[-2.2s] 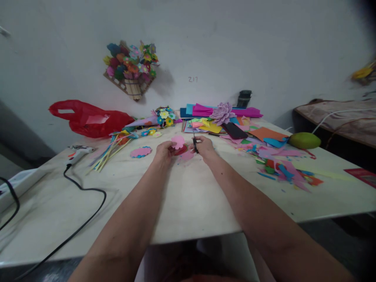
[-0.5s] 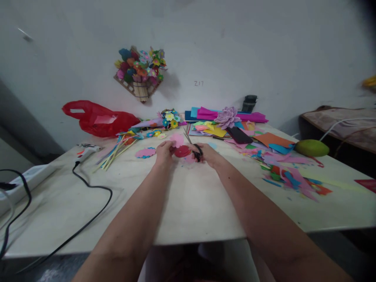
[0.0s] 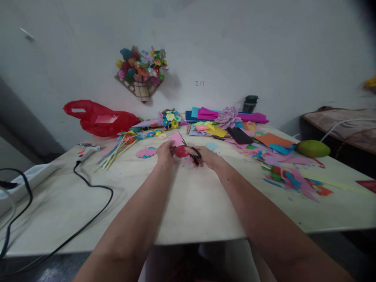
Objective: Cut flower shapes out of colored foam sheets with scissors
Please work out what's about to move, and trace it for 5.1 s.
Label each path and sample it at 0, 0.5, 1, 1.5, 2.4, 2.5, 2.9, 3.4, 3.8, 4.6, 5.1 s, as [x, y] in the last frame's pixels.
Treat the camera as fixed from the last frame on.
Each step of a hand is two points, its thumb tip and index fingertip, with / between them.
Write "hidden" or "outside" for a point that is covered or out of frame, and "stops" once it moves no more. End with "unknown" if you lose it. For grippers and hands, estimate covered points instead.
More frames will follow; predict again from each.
black-handled scissors: [192, 150] [190, 152] [190, 152] [191, 152] [191, 152] [191, 152] [191, 152] [191, 153] [195, 153] [203, 157] [204, 158]
pink foam flower cutout: [177, 139] [177, 140] [177, 140] [177, 140] [177, 141] [177, 141] [177, 141] [177, 141] [176, 142] [181, 148] [182, 150]
left hand: [174, 142]/[171, 142] [176, 142]/[172, 142] [177, 142]/[173, 142] [176, 143]/[173, 142] [175, 143]/[173, 143] [175, 143]/[173, 143] [175, 144]/[173, 143] [175, 144]/[173, 143] [173, 143]/[170, 142] [178, 148]/[175, 147] [179, 149]/[177, 147]
right hand: [184, 149]/[188, 156] [183, 151]/[186, 156] [183, 151]/[187, 157] [183, 152]/[187, 158] [183, 153]/[189, 158] [183, 153]/[189, 158] [183, 154]/[190, 158] [182, 155]/[190, 159] [190, 153]/[195, 159] [201, 162]/[201, 163] [201, 164]/[202, 165]

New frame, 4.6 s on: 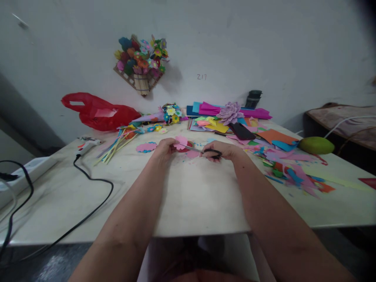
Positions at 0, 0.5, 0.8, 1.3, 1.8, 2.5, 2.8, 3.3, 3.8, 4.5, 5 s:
black-handled scissors: [203, 152] [204, 153] [204, 153] [204, 153] [203, 153] [202, 153] [202, 154] [206, 137] [200, 142] [201, 139] [197, 143]
pink foam flower cutout: [181, 143] [182, 145] [183, 145] [183, 145] [183, 145] [183, 145] [180, 142] [185, 144] [192, 149] [190, 140] [180, 134]
left hand: [178, 143]/[176, 142] [180, 144]/[178, 142] [181, 144]/[178, 142] [181, 145]/[180, 144] [181, 144]/[179, 144] [180, 144]/[178, 143] [177, 142]/[175, 141] [184, 143]/[181, 144] [191, 148]/[188, 148] [190, 142]/[185, 142] [181, 137]/[176, 139]
right hand: [201, 157]/[202, 159] [202, 159]/[202, 160] [202, 160]/[202, 161] [201, 160]/[202, 161] [200, 159]/[202, 160] [198, 159]/[203, 160] [200, 160]/[202, 161] [199, 142]/[201, 139] [191, 147]/[194, 139] [192, 135]/[198, 134] [192, 140]/[194, 146]

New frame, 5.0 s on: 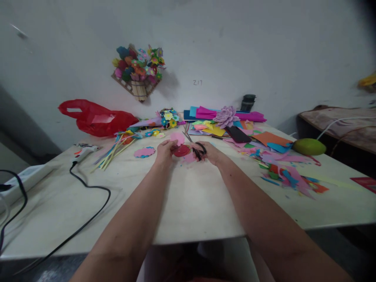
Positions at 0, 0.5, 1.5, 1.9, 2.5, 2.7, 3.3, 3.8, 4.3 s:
black-handled scissors: [194, 147] [191, 150] [189, 149] [189, 150] [191, 149] [191, 149] [191, 150] [193, 152] [202, 153]
right hand: [190, 145]/[192, 150] [187, 147]/[187, 154] [186, 147]/[187, 154] [186, 148]/[187, 155] [186, 148]/[186, 154] [186, 149]/[186, 154] [184, 152]/[188, 156] [187, 151]/[191, 158] [200, 156]/[200, 159]

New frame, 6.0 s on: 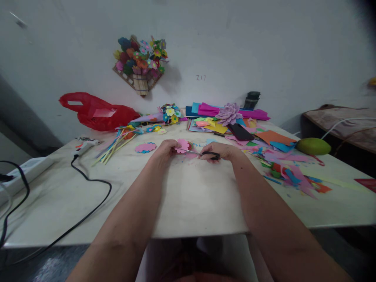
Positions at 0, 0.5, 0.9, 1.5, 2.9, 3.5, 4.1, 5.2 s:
black-handled scissors: [203, 154] [203, 153] [203, 153] [203, 153] [202, 152] [206, 152] [195, 151] [196, 155]
pink foam flower cutout: [182, 146] [182, 145] [182, 145] [182, 145] [181, 145] [175, 138] [182, 138] [186, 139]
left hand: [180, 146]/[179, 146] [180, 146]/[180, 146] [181, 146]/[179, 146] [181, 146]/[178, 146] [180, 145]/[178, 146] [174, 140]/[172, 141] [181, 141]/[177, 142] [186, 142]/[181, 143]
right hand: [200, 160]/[200, 161] [200, 160]/[202, 160] [200, 159]/[202, 161] [199, 160]/[203, 161] [198, 158]/[203, 160] [201, 157]/[206, 160] [196, 153]/[196, 152] [189, 144]/[189, 145]

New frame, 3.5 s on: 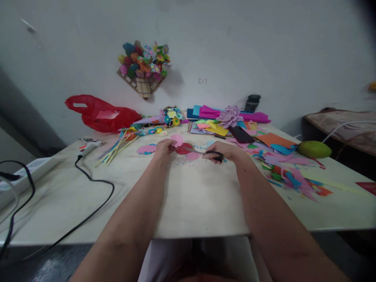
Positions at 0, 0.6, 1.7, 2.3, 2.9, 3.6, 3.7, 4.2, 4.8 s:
black-handled scissors: [207, 154] [196, 153] [198, 157] stops
pink foam flower cutout: [177, 140] [183, 140] [187, 141] [186, 140] [189, 143] [191, 145] [192, 145] [192, 145] [193, 149]
left hand: [175, 142]/[173, 142] [183, 143]/[179, 144] [187, 144]/[183, 145] [186, 142]/[181, 144] [191, 143]/[182, 147] [193, 145]/[191, 149] [193, 146]/[190, 149] [193, 145]/[186, 150] [192, 143]/[189, 147]
right hand: [202, 159]/[207, 162] [197, 155]/[197, 154] [191, 146]/[190, 147] [191, 145]/[191, 148] [197, 140]/[197, 145] [194, 140]/[197, 146] [194, 140]/[197, 147] [192, 140]/[196, 144] [192, 137]/[197, 148]

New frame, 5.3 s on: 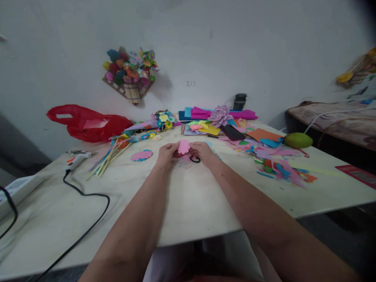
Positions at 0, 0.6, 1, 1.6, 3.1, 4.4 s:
pink foam flower cutout: hidden hidden hidden hidden [188, 143] [205, 136]
right hand: [188, 145]/[188, 148] [189, 145]/[190, 148] [191, 144]/[190, 147] [191, 143]/[190, 145] [193, 145]/[188, 143] [209, 137]/[206, 134]

